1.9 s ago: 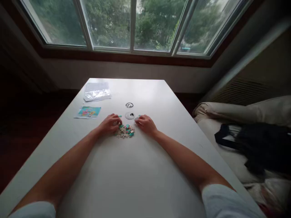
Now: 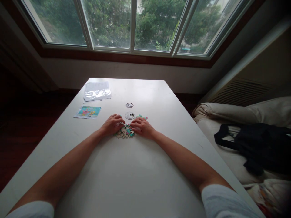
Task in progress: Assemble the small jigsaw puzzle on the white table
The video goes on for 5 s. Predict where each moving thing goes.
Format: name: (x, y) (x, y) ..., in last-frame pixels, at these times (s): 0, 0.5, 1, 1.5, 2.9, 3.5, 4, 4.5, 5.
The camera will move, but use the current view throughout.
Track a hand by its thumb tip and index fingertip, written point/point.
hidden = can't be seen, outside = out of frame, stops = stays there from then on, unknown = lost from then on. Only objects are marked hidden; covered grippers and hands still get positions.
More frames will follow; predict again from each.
left hand: (123, 125)/(125, 125) (125, 127)/(127, 125) (128, 131)/(132, 124) (126, 126)/(127, 124) (127, 130)/(130, 129) (127, 131)/(131, 129) (127, 131)/(131, 129) (128, 129)/(131, 129) (128, 130)/(129, 130)
right hand: (132, 130)/(129, 126) (132, 129)/(129, 126) (134, 127)/(131, 127) (137, 123)/(135, 123) (136, 124)/(132, 123) (137, 123)/(135, 123) (133, 128)/(131, 127) (132, 128)/(132, 127) (137, 123)/(137, 124)

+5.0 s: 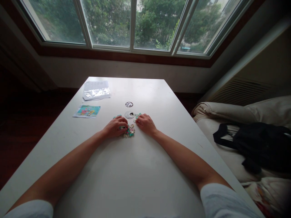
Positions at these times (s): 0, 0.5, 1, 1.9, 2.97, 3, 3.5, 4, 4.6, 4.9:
left hand: (128, 129)/(128, 129) (128, 131)/(131, 130) (128, 132)/(132, 132) (123, 121)/(126, 120) (126, 126)/(128, 128) (126, 126)/(128, 128) (126, 125)/(128, 126) stops
right hand: (137, 122)/(136, 123) (132, 128)/(131, 126) (136, 120)/(137, 123) (134, 129)/(133, 128) (135, 122)/(135, 124) (135, 122)/(135, 124) (134, 125)/(132, 126) (136, 122)/(135, 122) stops

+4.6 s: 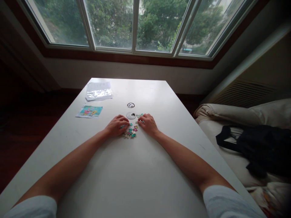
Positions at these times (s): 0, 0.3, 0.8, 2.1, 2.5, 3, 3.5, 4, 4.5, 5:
pile of small jigsaw pieces: (130, 133) (130, 133) (129, 132) (127, 133) stops
left hand: (128, 127)/(131, 127) (127, 125)/(129, 125) (125, 124)/(129, 121) (121, 123)/(126, 126) (121, 125)/(125, 126) (124, 125)/(124, 125) (122, 122)/(124, 123) (118, 124)/(120, 122) stops
right hand: (138, 122)/(138, 122) (139, 123)/(138, 123) (137, 123)/(137, 123) (136, 127)/(131, 128) (138, 124)/(134, 122) (136, 130)/(128, 130) (136, 125)/(134, 124) (138, 122)/(136, 122) (132, 131)/(127, 130) (134, 130)/(130, 129)

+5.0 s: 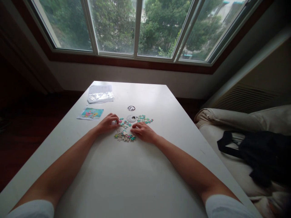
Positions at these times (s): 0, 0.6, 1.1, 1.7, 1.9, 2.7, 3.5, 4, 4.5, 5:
left hand: (118, 125)/(118, 125) (119, 130)/(120, 130) (117, 129)/(118, 130) (126, 134)/(126, 134) (127, 132)/(127, 132) (127, 128)/(122, 130) (125, 127)/(124, 128) (125, 128)/(130, 128) (126, 128)/(130, 128) (128, 135)/(130, 132)
right hand: (134, 133)/(131, 132) (139, 126)/(135, 125) (135, 138)/(132, 136) (135, 132)/(133, 133) (137, 129)/(133, 129) (135, 133)/(130, 135) (136, 129)/(134, 127) (136, 129)/(134, 126) (136, 130)/(133, 128) (136, 129)/(133, 129)

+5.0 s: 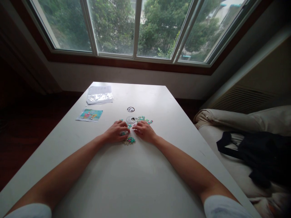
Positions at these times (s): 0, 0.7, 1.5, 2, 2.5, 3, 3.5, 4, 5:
left hand: (127, 136)/(130, 133) (127, 132)/(128, 131) (127, 130)/(127, 131) (130, 130)/(130, 131) (127, 129)/(127, 129) (128, 132)/(129, 128) (130, 134)/(132, 134) stops
right hand: (135, 131)/(133, 130) (135, 131)/(134, 130) (135, 131)/(133, 130) (135, 131)/(134, 132) (140, 127)/(141, 128) (141, 128)/(141, 128) (139, 127)/(138, 128) (138, 129)/(135, 128) (146, 121)/(146, 122)

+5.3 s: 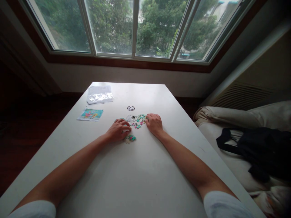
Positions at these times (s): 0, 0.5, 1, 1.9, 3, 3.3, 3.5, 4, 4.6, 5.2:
left hand: (129, 132)/(131, 132) (129, 133)/(133, 132) (130, 135)/(134, 133) (129, 133)/(132, 130) (123, 123)/(125, 124) (121, 122)/(124, 121) (121, 123)/(124, 120) (124, 125)/(126, 123) (120, 121)/(122, 118) (118, 120)/(119, 117)
right hand: (147, 119)/(146, 118) (146, 119)/(145, 117) (143, 120)/(142, 117) (142, 121)/(140, 119) (135, 133)/(131, 133) (136, 129)/(132, 129) (136, 130)/(132, 129) (134, 134)/(129, 129) (135, 130)/(132, 126) (135, 130)/(132, 126)

